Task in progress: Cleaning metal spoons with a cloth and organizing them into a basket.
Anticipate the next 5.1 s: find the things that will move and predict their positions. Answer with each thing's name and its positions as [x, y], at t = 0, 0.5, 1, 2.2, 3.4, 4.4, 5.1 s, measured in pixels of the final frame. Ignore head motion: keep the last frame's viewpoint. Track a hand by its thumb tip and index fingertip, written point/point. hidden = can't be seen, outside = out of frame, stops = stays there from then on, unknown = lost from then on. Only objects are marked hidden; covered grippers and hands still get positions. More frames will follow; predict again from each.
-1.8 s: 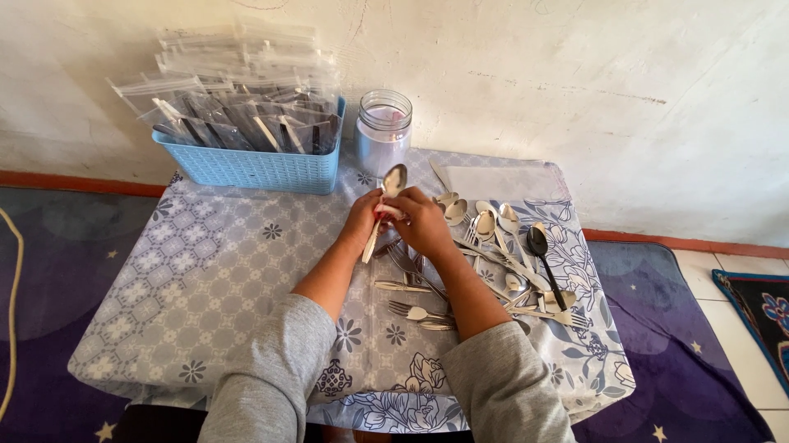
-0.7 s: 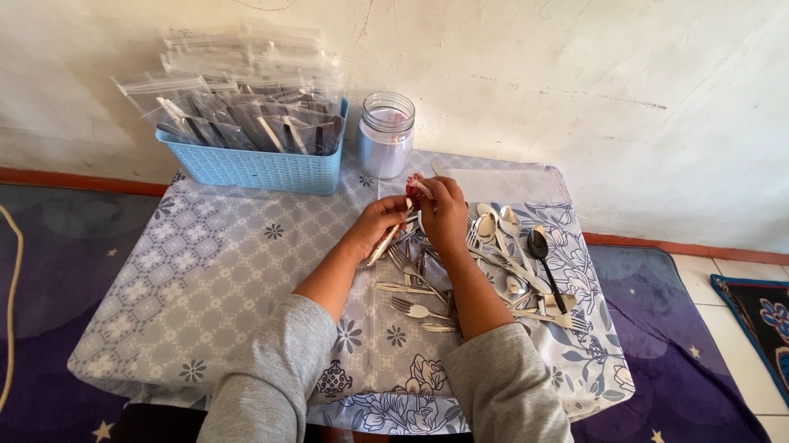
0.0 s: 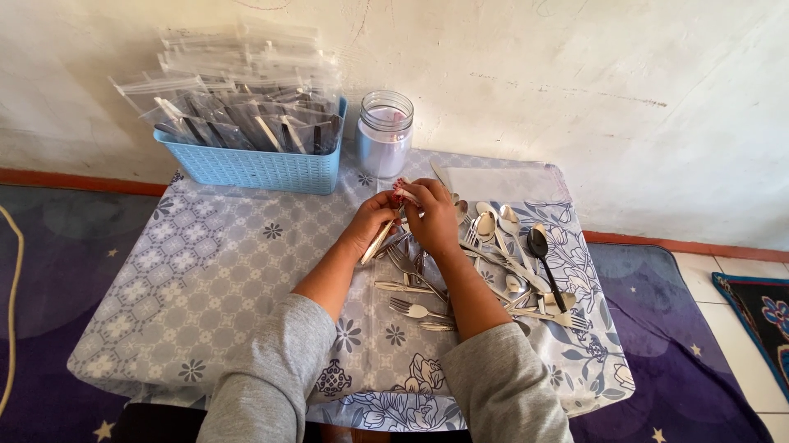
red and white cloth: [403, 192] [378, 220] [395, 199] [400, 193] [412, 185] [423, 187] [423, 202]
metal spoon: [386, 229] [380, 215] [391, 221] [388, 226] [389, 223] [375, 219] [322, 235]
left hand: [397, 211]/[402, 196] [359, 180]/[387, 184] [373, 183]/[396, 190] [400, 204]/[408, 196] [390, 186]/[406, 196] [386, 195]/[389, 194] [325, 206]/[319, 200]
right hand: [407, 199]/[404, 189] [382, 227]/[374, 218] [401, 207]/[397, 194] [406, 201]/[402, 190] [415, 193]/[413, 186] [424, 191]/[425, 185] [426, 217]/[425, 197]

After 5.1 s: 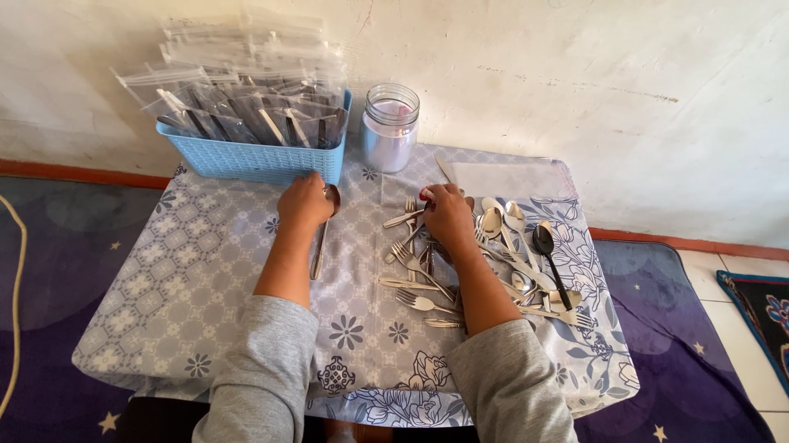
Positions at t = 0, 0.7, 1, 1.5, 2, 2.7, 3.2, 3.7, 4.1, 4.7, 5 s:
red and white cloth: [427, 197] [448, 173] [438, 176] [451, 175] [462, 170] [422, 182] [408, 188] [408, 182] [457, 172] [432, 169] [407, 179]
metal spoon: hidden [442, 230] [441, 227] [439, 220] [437, 214] [414, 210] [404, 199] [401, 200] [403, 202] [404, 211] [394, 206]
left hand: [327, 200]/[321, 193] [425, 299]/[442, 252] [422, 291]/[440, 257] [398, 226]/[406, 219] [440, 232]/[440, 209] [414, 206]/[427, 211] [397, 186]/[419, 198] [393, 182]/[416, 199] [407, 202]/[414, 186] [411, 211]/[419, 195] [402, 198]/[408, 184]
right hand: [430, 212]/[429, 192] [450, 185]/[447, 164] [440, 184]/[438, 168] [447, 178]/[450, 162] [454, 175]/[465, 157] [433, 186]/[420, 173] [408, 196]/[405, 182] [411, 195]/[410, 183] [452, 179]/[459, 168] [433, 181]/[434, 171] [414, 191]/[408, 183]

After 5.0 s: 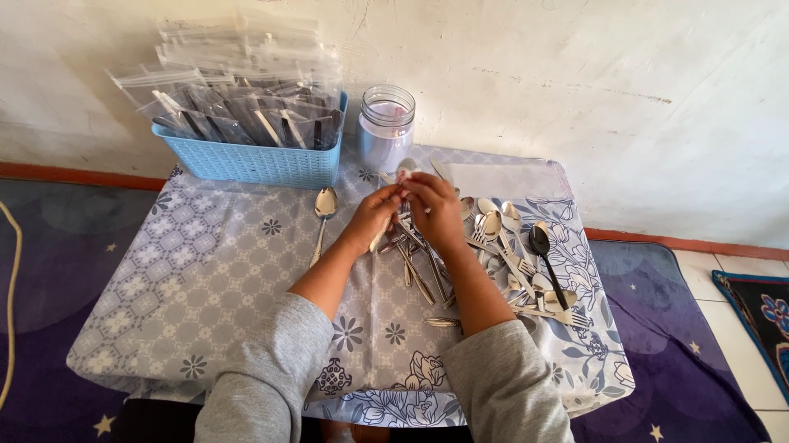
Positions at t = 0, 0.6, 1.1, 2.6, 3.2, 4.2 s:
red and white cloth: [403, 180] [386, 210] [433, 172] [382, 218] [429, 174] [419, 177]
metal spoon: [391, 207] [387, 196] [402, 218] [387, 200] [400, 218] [394, 216]
left hand: [398, 198]/[404, 185] [375, 177]/[394, 182] [396, 191]/[416, 200] [369, 175]/[392, 182] [396, 191]/[413, 202] [405, 210]/[405, 186]
right hand: [409, 191]/[403, 184] [397, 207]/[389, 205] [437, 181]/[433, 175] [389, 221]/[385, 217] [434, 182]/[431, 176] [423, 184]/[417, 181]

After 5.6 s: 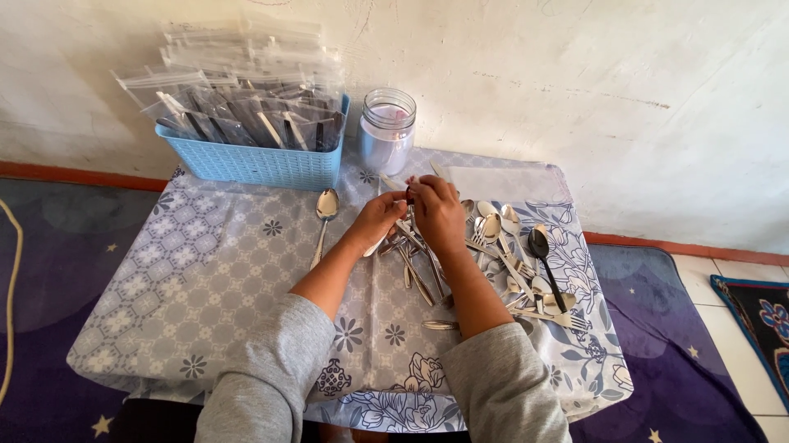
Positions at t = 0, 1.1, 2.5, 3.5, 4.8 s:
red and white cloth: [413, 185] [397, 194] [433, 186] [426, 177] [424, 184]
left hand: [405, 200]/[408, 194] [390, 190]/[401, 190] [407, 209]/[411, 198] stops
right hand: [416, 192]/[411, 190] [404, 202]/[397, 202] [421, 192]/[432, 185] [419, 195]/[431, 169] [415, 195]/[424, 177]

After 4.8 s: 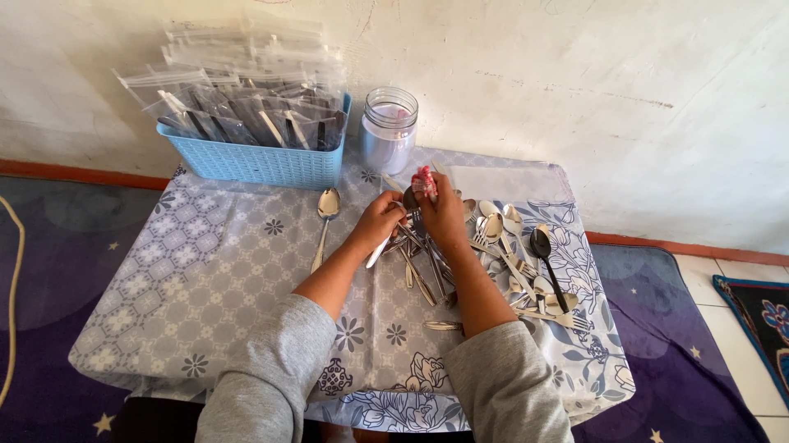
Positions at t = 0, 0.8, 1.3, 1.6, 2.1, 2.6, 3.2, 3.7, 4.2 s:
red and white cloth: [424, 182] [472, 180] [444, 188] [449, 187] [528, 180] [447, 174] [432, 174] [401, 196] [408, 194]
metal spoon: [391, 228] [357, 223] [346, 219] stops
metal spoon: hidden hidden hidden hidden [469, 192] [418, 225] [398, 225] stops
left hand: [404, 211]/[408, 202] [366, 201]/[367, 187] [367, 205]/[365, 182] [403, 227]/[406, 212] [408, 215]/[412, 201] [415, 217]/[423, 204] [411, 211]/[415, 201] stops
right hand: [415, 192]/[425, 175] [459, 192]/[472, 185] [440, 203]/[453, 191] [447, 203]/[454, 188] [504, 180]/[529, 172] [432, 183]/[442, 172] [425, 185]/[434, 171] [410, 203]/[405, 189] [414, 202]/[411, 189]

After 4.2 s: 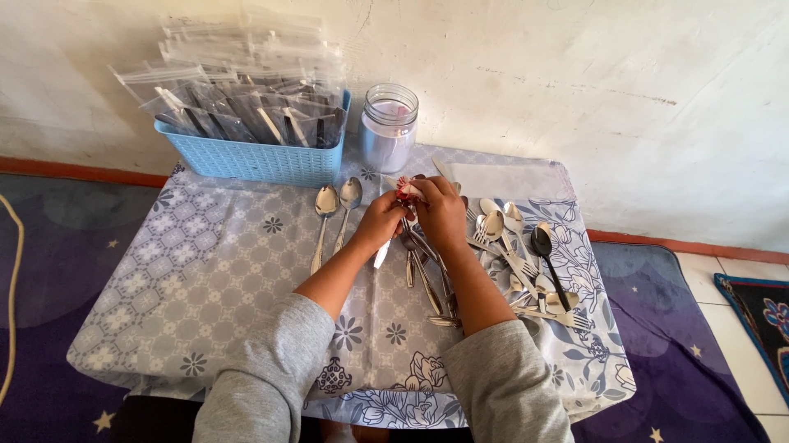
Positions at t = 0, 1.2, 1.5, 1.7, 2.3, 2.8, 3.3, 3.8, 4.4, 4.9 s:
red and white cloth: [408, 190] [403, 180] [395, 180] [392, 181] [417, 197] [418, 199] [416, 195] [410, 192] [415, 190] [400, 189]
metal spoon: [394, 223] [385, 215] [382, 216] [380, 213] [381, 208] [384, 212] [385, 216] [382, 210] [388, 215] [390, 224]
left hand: [405, 209]/[412, 199] [394, 188]/[394, 185] [390, 187]/[388, 184] [384, 182]/[380, 180] [385, 184]/[384, 181] [407, 194]/[402, 193] [401, 198]/[399, 202] [395, 192]/[399, 188] [399, 194]/[399, 205] [408, 213]/[409, 208]
right hand: [414, 198]/[411, 185] [415, 197]/[415, 170] [424, 190]/[430, 166] [406, 193]/[417, 177] [429, 184]/[425, 191] [428, 197]/[435, 161] [422, 186]/[422, 184] [404, 204]/[420, 178] [413, 194]/[410, 186] [409, 199]/[401, 188]

